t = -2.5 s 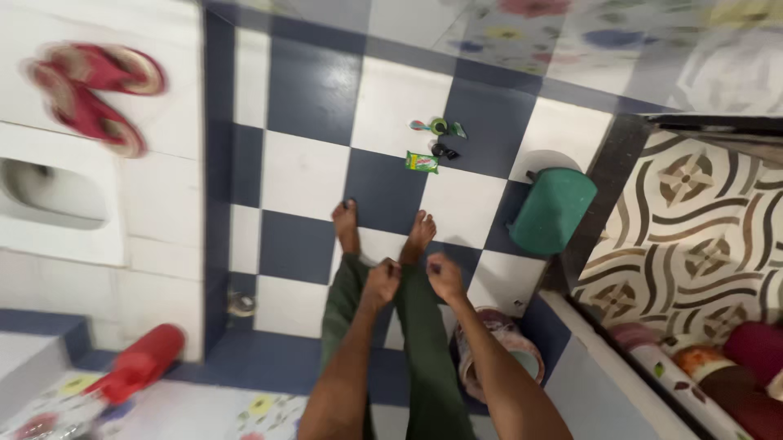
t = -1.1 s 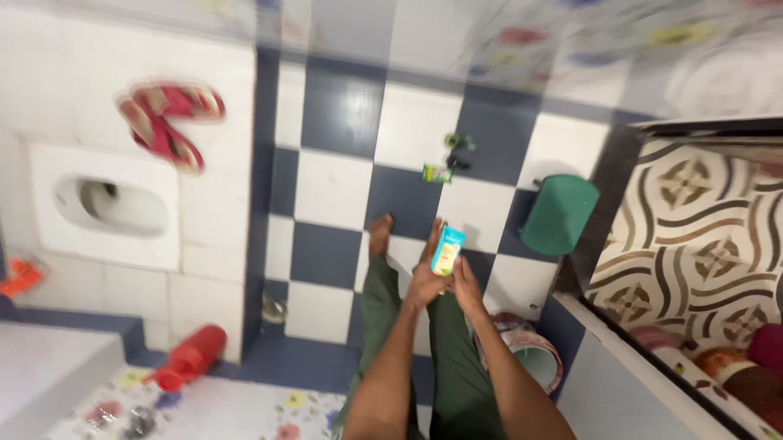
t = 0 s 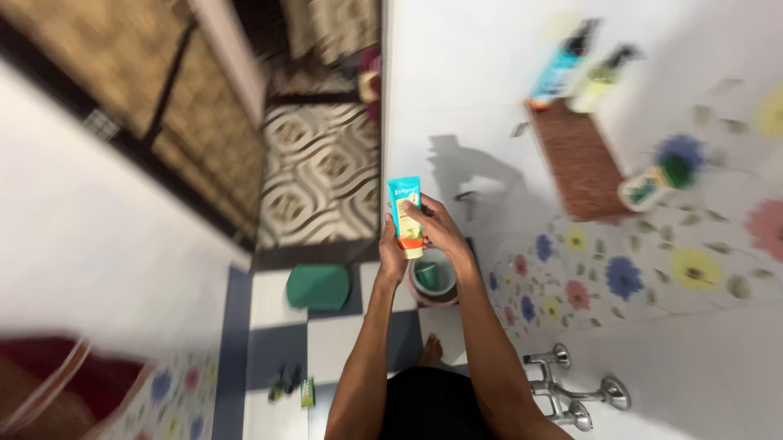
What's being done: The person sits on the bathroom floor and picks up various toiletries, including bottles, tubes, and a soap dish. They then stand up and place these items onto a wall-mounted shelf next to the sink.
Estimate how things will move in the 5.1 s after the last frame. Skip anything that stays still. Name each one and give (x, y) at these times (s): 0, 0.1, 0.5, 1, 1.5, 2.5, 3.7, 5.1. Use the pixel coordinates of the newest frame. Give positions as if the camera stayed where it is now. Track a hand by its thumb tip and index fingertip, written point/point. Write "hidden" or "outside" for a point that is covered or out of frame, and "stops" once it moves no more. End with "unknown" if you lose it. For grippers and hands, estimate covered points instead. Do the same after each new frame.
turquoise and yellow tube: (407, 216) (440, 196) (533, 136) (568, 98) (562, 88) (570, 71) stops
left hand: (383, 217)/(413, 216) (414, 193)/(448, 200) (500, 140)/(510, 137) (531, 124)/(530, 119) (537, 117)/(535, 105) (431, 225)/(427, 222) outside (329, 432)/(329, 431)
right hand: (403, 206)/(398, 206) (437, 185)/(434, 185) (536, 161)/(537, 151) (567, 113)/(578, 109) (557, 108)/(567, 98) (427, 213)/(438, 197) (345, 415)/(345, 416) (269, 409)/(264, 411)

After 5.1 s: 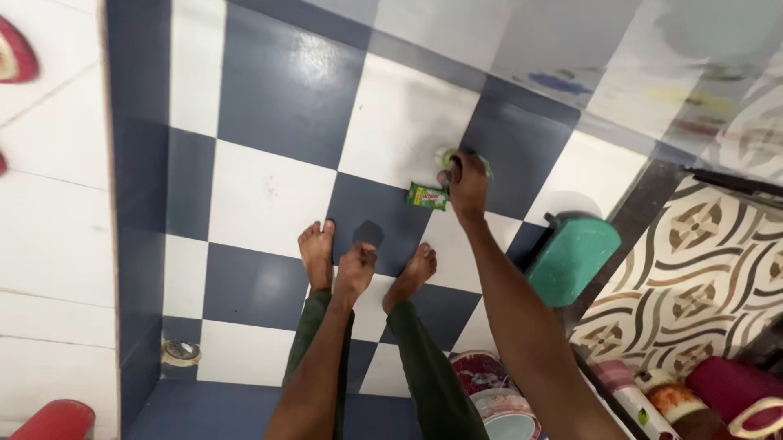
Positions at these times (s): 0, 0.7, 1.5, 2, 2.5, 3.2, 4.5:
yellow-labelled pump bottle: (449, 160) (457, 397) hidden hidden hidden outside outside
left hand: (372, 251)/(373, 248) outside/(488, 423) unknown
right hand: (455, 166)/(456, 155) (486, 431)/(491, 403) unknown

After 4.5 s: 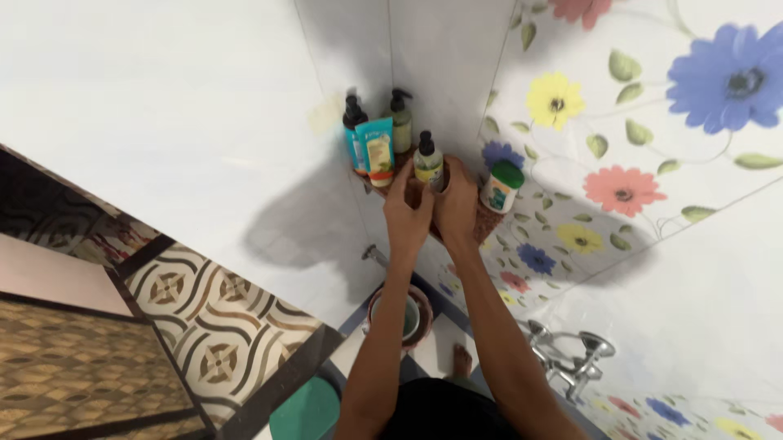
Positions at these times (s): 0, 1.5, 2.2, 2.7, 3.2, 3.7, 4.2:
yellow-labelled pump bottle: (428, 164) (420, 132) stops
left hand: (430, 190)/(413, 160) (432, 191)/(421, 170) (355, 310)/(341, 298) outside outside outside outside
right hand: (429, 177)/(440, 157) (427, 186)/(424, 175) (345, 303)/(346, 297) outside outside outside outside

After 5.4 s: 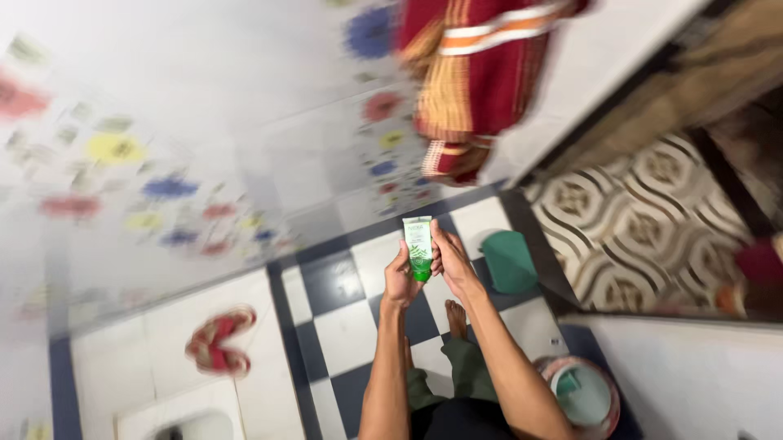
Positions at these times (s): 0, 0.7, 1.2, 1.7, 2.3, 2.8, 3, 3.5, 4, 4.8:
light green tube: (418, 247) (721, 379) outside outside outside outside outside outside stops
left hand: (401, 238)/(435, 245) (752, 370)/(782, 416) outside outside outside outside outside outside outside (409, 337)/(416, 342)
right hand: (436, 221)/(434, 245) outside outside outside outside outside outside outside outside (465, 354)/(465, 347)

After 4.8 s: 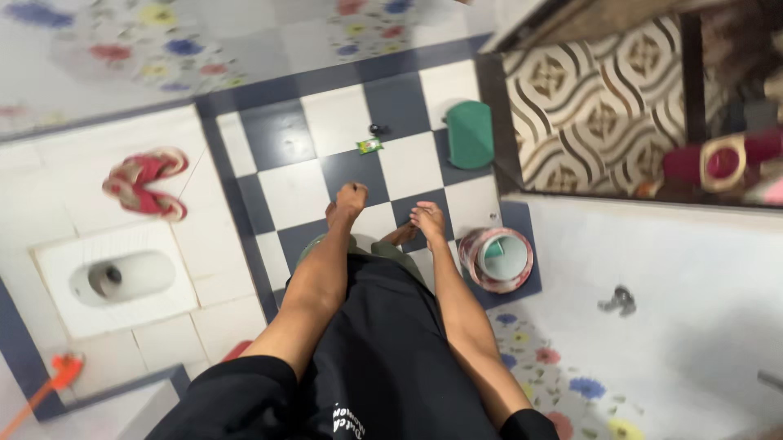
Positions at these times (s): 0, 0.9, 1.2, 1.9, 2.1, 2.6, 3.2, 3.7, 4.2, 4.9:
black pump bottle with red base: (374, 128) (374, 128) (374, 128) (371, 145) (371, 161) (410, 159) (560, 206) (766, 348) outside outside
left hand: (363, 185)/(369, 191) (351, 184)/(360, 188) (371, 187)/(374, 191) (367, 168)/(363, 166) (366, 167)/(349, 159) (403, 149)/(405, 144) (589, 191)/(598, 198) outside outside outside
right hand: (417, 207)/(418, 201) (375, 173)/(376, 173) (387, 140)/(381, 129) (367, 138)/(367, 133) (367, 147)/(369, 143) (415, 133)/(423, 135) (666, 229)/(626, 206) outside outside outside

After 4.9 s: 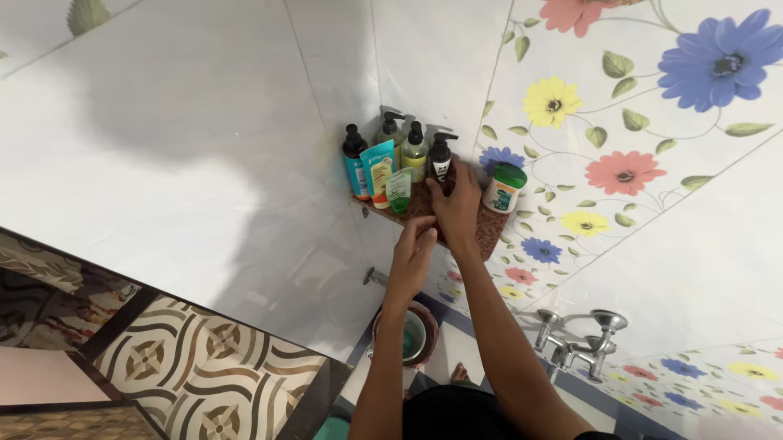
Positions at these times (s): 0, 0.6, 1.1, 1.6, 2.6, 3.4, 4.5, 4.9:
left hand: (432, 230)/(434, 219) (437, 236)/(430, 216) (423, 255)/(420, 240) (425, 382)/(416, 373) outside outside outside outside
right hand: (430, 180)/(451, 157) (433, 196)/(454, 180) (413, 246)/(412, 236) (422, 404)/(415, 396) outside outside outside outside

